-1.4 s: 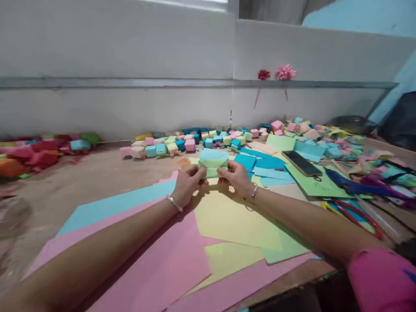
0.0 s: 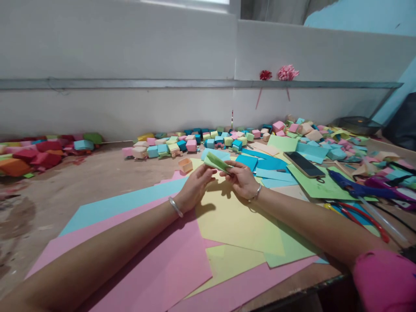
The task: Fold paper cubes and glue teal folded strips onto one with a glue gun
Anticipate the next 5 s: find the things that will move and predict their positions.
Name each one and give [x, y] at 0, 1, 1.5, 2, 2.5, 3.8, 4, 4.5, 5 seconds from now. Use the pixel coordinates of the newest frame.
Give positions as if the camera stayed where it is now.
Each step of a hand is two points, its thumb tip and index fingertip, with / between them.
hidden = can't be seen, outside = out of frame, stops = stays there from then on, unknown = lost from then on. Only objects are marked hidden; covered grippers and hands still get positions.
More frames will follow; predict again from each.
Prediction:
light green folded paper: [217, 163] [212, 175] [212, 175] [213, 175] [216, 174] [218, 174] [218, 174] [224, 173] [219, 189]
left hand: [212, 168]/[217, 166] [211, 183]/[218, 177] [216, 187]/[219, 179] [212, 183]/[220, 178] [215, 179]/[221, 176] [219, 180]/[223, 177] [219, 178]/[223, 178] [220, 180]/[222, 188] [225, 185]/[220, 193]
right hand: [224, 168]/[225, 163] [214, 177]/[212, 175] [219, 171]/[219, 173] [218, 169]/[221, 173] [221, 167]/[225, 170] [216, 170]/[217, 173] [217, 166]/[217, 172] [223, 160]/[228, 168] [217, 173]/[222, 177]

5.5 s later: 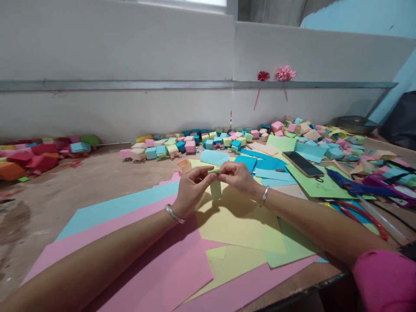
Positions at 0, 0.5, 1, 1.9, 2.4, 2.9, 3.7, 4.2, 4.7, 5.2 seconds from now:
light green folded paper: [215, 185] [215, 194] [206, 182] [210, 171] [209, 168] [210, 169] [212, 172] [211, 174] [206, 173] [207, 176]
left hand: [217, 176]/[216, 173] [215, 175]/[212, 181] [203, 165]/[198, 172] [214, 177]/[216, 167] [214, 175]/[214, 167] unknown
right hand: [213, 177]/[220, 181] [211, 182]/[226, 189] [213, 185]/[219, 195] [213, 175]/[217, 181] unknown

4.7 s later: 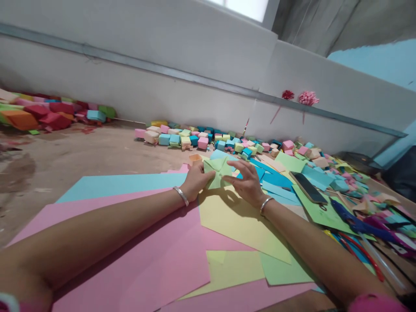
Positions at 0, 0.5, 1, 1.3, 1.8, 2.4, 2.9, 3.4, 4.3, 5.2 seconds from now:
light green folded paper: [218, 172] [219, 175] [219, 175] [221, 174] [220, 175] [222, 173] [223, 172] [228, 169] stops
right hand: [232, 177]/[223, 178] [228, 182]/[222, 185] [226, 185]/[220, 187] [228, 178]/[227, 178] [226, 184]/[225, 185] [230, 180]/[227, 183] [229, 184]/[230, 179] [233, 174]/[236, 176] [234, 172]/[236, 167] [232, 175]/[234, 170]

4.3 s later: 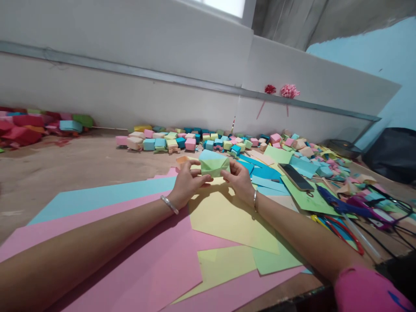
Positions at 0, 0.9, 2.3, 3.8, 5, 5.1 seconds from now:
light green folded paper: [214, 166] [214, 168] [216, 172] [216, 170] [206, 169] [209, 170]
left hand: [214, 176]/[204, 167] [211, 173]/[202, 172] [213, 175]/[212, 174] [211, 175]/[204, 169] [210, 172]/[206, 178] [210, 174]/[209, 178]
right hand: [221, 171]/[223, 166] [219, 174]/[221, 169] [222, 175]/[222, 170] [222, 171]/[222, 170] [221, 178]/[218, 178] [218, 177]/[216, 173]

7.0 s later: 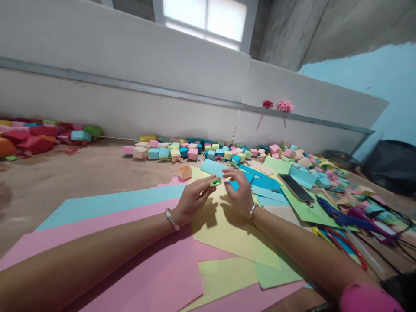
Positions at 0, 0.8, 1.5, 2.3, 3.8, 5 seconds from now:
light green folded paper: [216, 183] [217, 185] [218, 186] [217, 185] [208, 187] [214, 183]
left hand: [214, 188]/[221, 179] [216, 191]/[223, 186] [217, 192]/[221, 195] [216, 186]/[219, 183] [209, 174]/[201, 183] [208, 178]/[210, 184]
right hand: [223, 183]/[220, 179] [221, 186]/[222, 191] [218, 187]/[215, 183] [217, 185]/[220, 187] [215, 195]/[218, 203] [220, 183]/[220, 183]

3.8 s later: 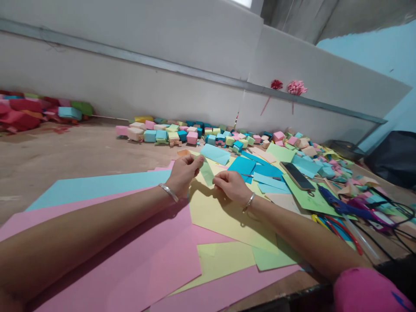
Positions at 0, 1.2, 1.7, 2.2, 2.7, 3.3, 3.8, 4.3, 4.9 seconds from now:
light green folded paper: [207, 172] [214, 168] [217, 173] [216, 176] [217, 176] [216, 180] stops
left hand: [208, 158]/[199, 168] [207, 163]/[209, 169] [213, 170]/[213, 173] [211, 173]/[210, 176] [211, 173]/[209, 176] [207, 181]/[211, 185] [207, 183]/[209, 191] [207, 183]/[208, 190] [216, 173]/[209, 186]
right hand: [214, 180]/[217, 189] [220, 168]/[219, 169] [221, 170]/[222, 174] [222, 174]/[218, 174] [224, 174]/[220, 168] [227, 178]/[222, 180] [223, 201]/[229, 200] [230, 188]/[230, 191] [224, 181]/[224, 185]

